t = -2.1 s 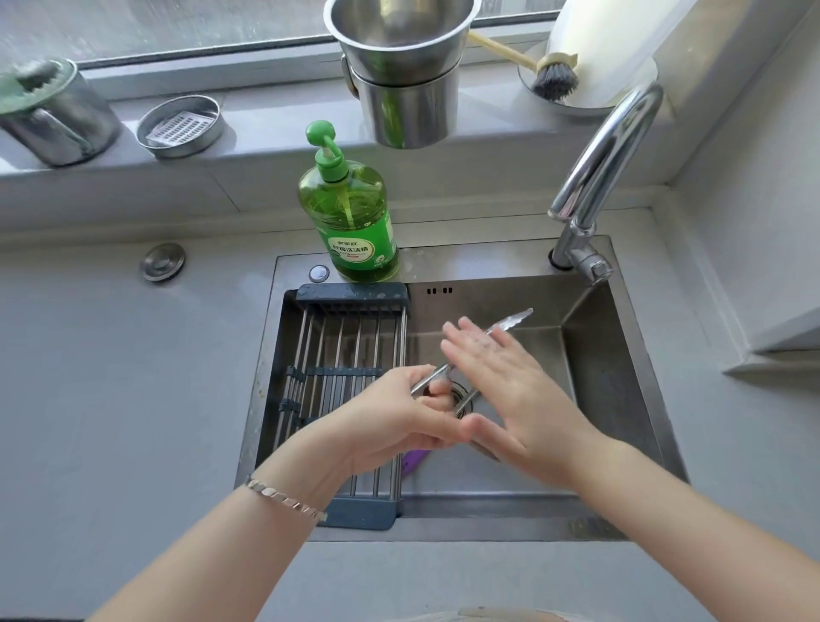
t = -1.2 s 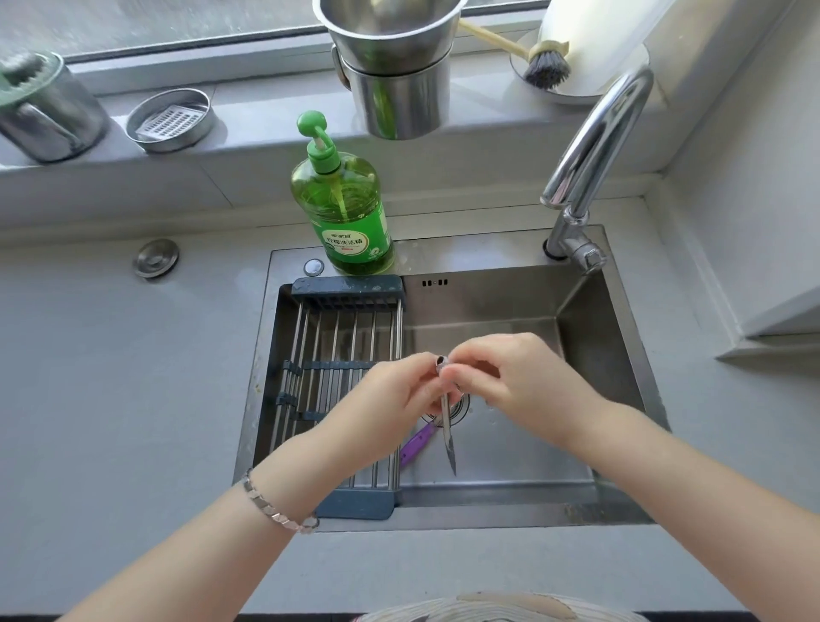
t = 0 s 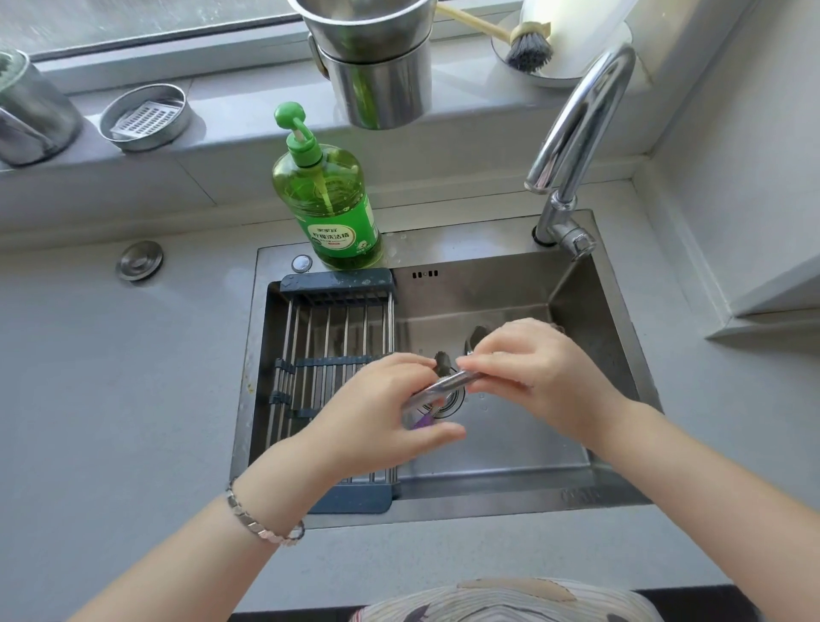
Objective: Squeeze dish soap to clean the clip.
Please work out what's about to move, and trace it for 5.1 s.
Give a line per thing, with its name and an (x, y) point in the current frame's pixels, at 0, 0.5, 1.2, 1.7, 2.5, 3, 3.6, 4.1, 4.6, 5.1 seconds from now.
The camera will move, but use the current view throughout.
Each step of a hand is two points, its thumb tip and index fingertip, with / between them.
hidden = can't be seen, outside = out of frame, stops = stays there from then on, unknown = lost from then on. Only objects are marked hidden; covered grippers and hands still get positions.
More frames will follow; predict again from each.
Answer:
stainless steel tongs: (446, 383) (450, 384) (464, 371) (457, 379) (429, 349) (430, 353) (438, 370) (438, 353) (440, 332) (435, 325)
left hand: (465, 423)/(441, 403) (454, 390)/(400, 413) (455, 386)/(424, 427) (440, 385)/(444, 396) (427, 387)/(423, 390) (424, 395)/(422, 393) (436, 408)/(436, 405) (435, 399)/(438, 400) (428, 413)/(452, 388) (423, 417)/(444, 391)
right hand: (462, 370)/(458, 356) (500, 379)/(506, 358) (487, 346)/(492, 336) (528, 316)/(491, 341) (504, 389)/(481, 349) (532, 351)/(511, 328) (469, 395)/(489, 401) (511, 338)/(500, 334) (441, 421)/(458, 349) (423, 425)/(428, 363)

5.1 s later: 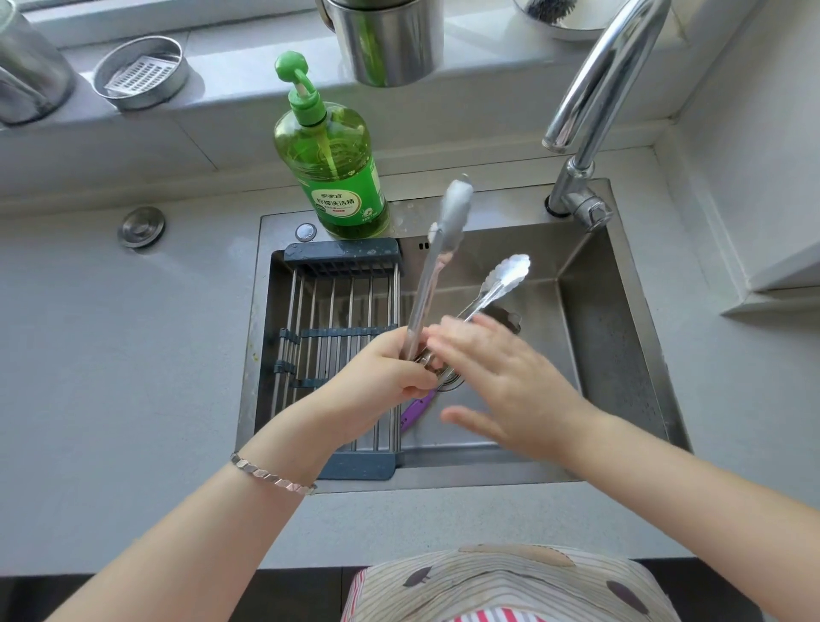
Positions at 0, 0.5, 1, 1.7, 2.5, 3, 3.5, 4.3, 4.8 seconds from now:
stainless steel tongs: (442, 292) (420, 285) (368, 258) (346, 237) (341, 224) (435, 230) (429, 280) (439, 278) (449, 324)
left hand: (429, 386)/(450, 361) (431, 367)/(452, 333) (374, 287)/(377, 293) (346, 262)/(354, 265) (367, 259)/(352, 265) (431, 318)/(437, 299) (445, 358)/(418, 334) (422, 387)/(422, 337) (436, 353)/(425, 361)
right hand: (428, 393)/(435, 332) (425, 395)/(424, 334) (397, 171)/(392, 192) (285, 78)/(278, 91) (332, 98)/(311, 134) (359, 373)/(354, 267) (421, 301)/(432, 240) (406, 357)/(401, 285) (465, 304)/(452, 298)

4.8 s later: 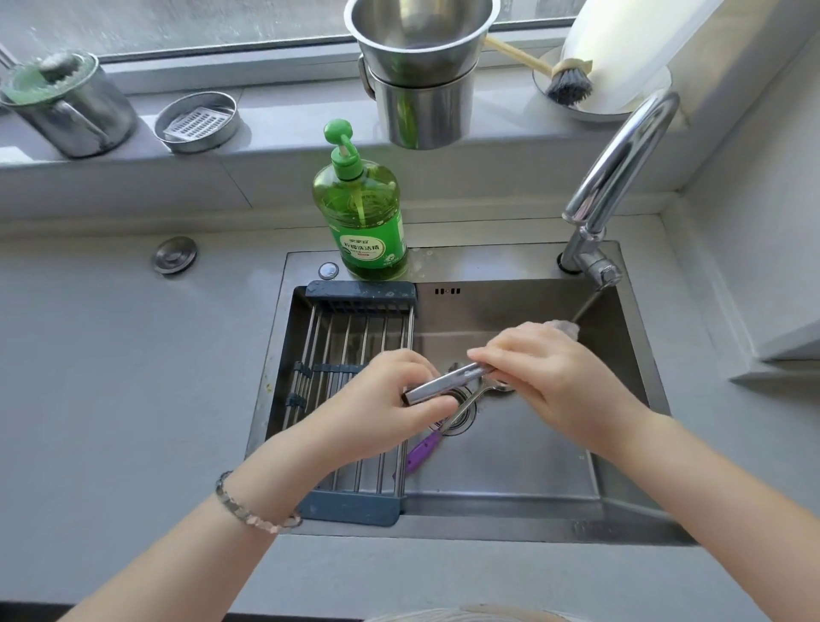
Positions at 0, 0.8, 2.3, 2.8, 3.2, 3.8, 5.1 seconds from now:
stainless steel tongs: (468, 375) (470, 394) (477, 390) (470, 391) (459, 392) (429, 351) (523, 391)
left hand: (454, 402)/(442, 408) (472, 438)/(465, 420) (464, 408)/(432, 442) (464, 404)/(435, 437) (451, 399)/(414, 438) (387, 384)/(407, 371) (503, 402)/(490, 403)
right hand: (486, 358)/(472, 350) (527, 399)/(476, 353) (510, 331)/(509, 354) (468, 397)/(481, 332) (459, 434)/(464, 362) (500, 398)/(494, 389) (568, 389)/(579, 393)

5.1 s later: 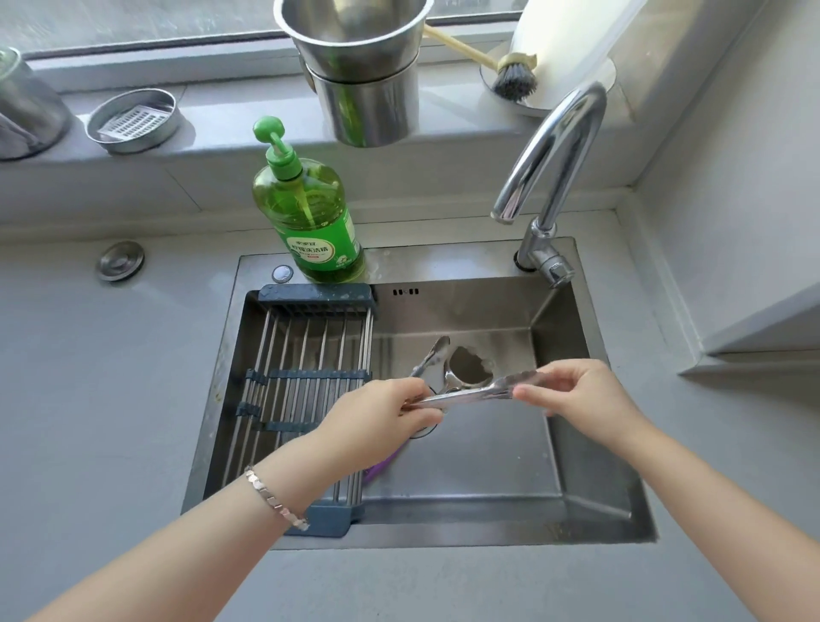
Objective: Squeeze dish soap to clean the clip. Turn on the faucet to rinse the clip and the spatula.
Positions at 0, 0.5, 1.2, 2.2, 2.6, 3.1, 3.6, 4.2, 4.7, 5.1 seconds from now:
stainless steel tongs: (464, 394) (470, 303) (462, 311) (436, 363) (448, 352) (477, 320) (492, 305) (435, 301) (427, 356) (427, 359)
left hand: (442, 406)/(431, 407) (468, 314)/(474, 323) (456, 326)/(461, 337) (438, 391)/(428, 417) (450, 371)/(437, 407) (473, 330)/(473, 351) (481, 305)/(472, 328) (439, 310)/(418, 343) (395, 357)/(409, 371) (412, 379)/(432, 388)
right hand: (510, 391)/(519, 394) (554, 248)/(556, 283) (556, 275)/(550, 289) (456, 276)/(437, 297) (474, 273)/(447, 288) (490, 293)/(475, 292) (497, 281)/(487, 280) (485, 282)/(443, 299) (453, 303)/(446, 305) (429, 300)/(424, 294)

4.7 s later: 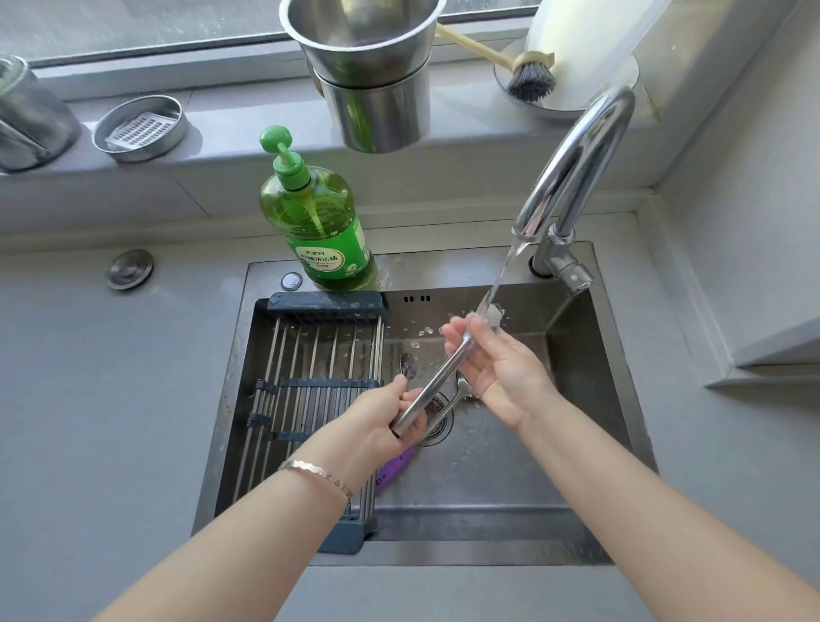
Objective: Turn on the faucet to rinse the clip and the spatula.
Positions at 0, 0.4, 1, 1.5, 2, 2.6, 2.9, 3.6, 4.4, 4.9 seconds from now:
stainless steel tongs: (442, 373) (442, 375) (495, 329) (487, 319) (460, 319) (433, 349) (451, 351) (492, 351) (416, 371) (398, 373)
metal spatula with purple handle: (437, 419) (437, 419) (437, 419) (437, 419) (437, 419) (437, 419) (437, 419) (437, 419) (437, 419) (435, 399)
left hand: (408, 372)/(422, 389) (426, 395)/(447, 404) (500, 329)/(484, 377) (478, 341)/(483, 349) (460, 328)/(438, 359) (403, 336)/(407, 368) (415, 319)/(440, 328) (464, 298)/(485, 342) (426, 371)/(401, 346) (404, 378)/(414, 367)
right hand: (469, 318)/(462, 321) (444, 315)/(439, 309) (520, 287)/(514, 285) (496, 288)/(482, 283) (507, 290)/(484, 295) (474, 321)/(462, 317) (508, 300)/(499, 293) (561, 302)/(547, 301) (469, 417)/(463, 414) (452, 397)/(451, 394)

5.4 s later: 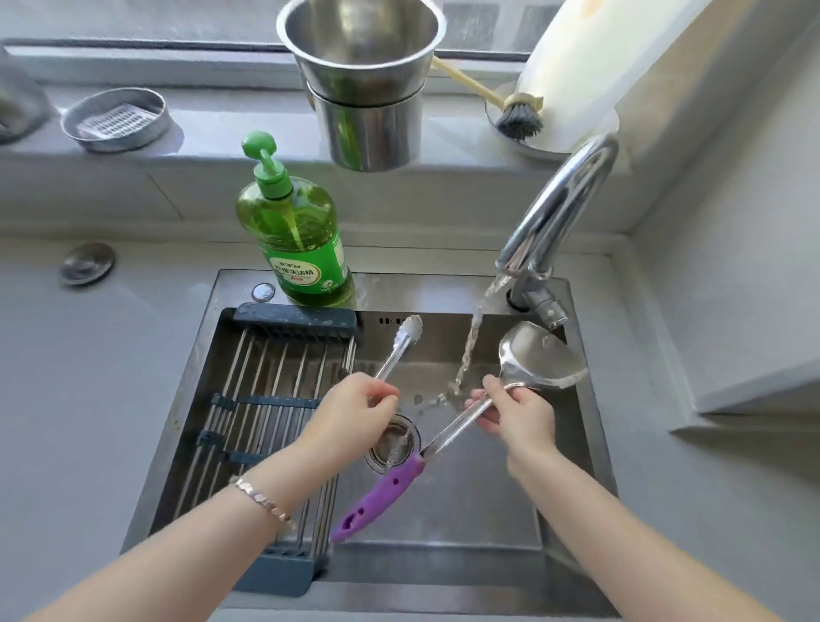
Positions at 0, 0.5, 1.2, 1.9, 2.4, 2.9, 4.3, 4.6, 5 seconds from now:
stainless steel tongs: (388, 364) (388, 394) hidden hidden hidden hidden (304, 402) (313, 413) (323, 426)
metal spatula with purple handle: (459, 425) (432, 416) (474, 387) (416, 377) (404, 392) (381, 428) (338, 471) (338, 461) (331, 461)
left hand: (392, 387)/(405, 389) (400, 440)/(378, 442) (475, 360)/(426, 367) (379, 400)/(364, 404) (375, 402)/(356, 409) (360, 428)/(332, 448) (263, 514)/(284, 489) (304, 464)/(294, 447) (293, 453)/(297, 442)
right hand: (486, 381)/(481, 391) (480, 363)/(473, 361) (469, 379)/(466, 365) (418, 367)/(419, 355) (379, 397)/(386, 378) (431, 366)/(421, 373) (447, 397)/(451, 409) (443, 418)/(438, 413) (404, 416)/(425, 368)

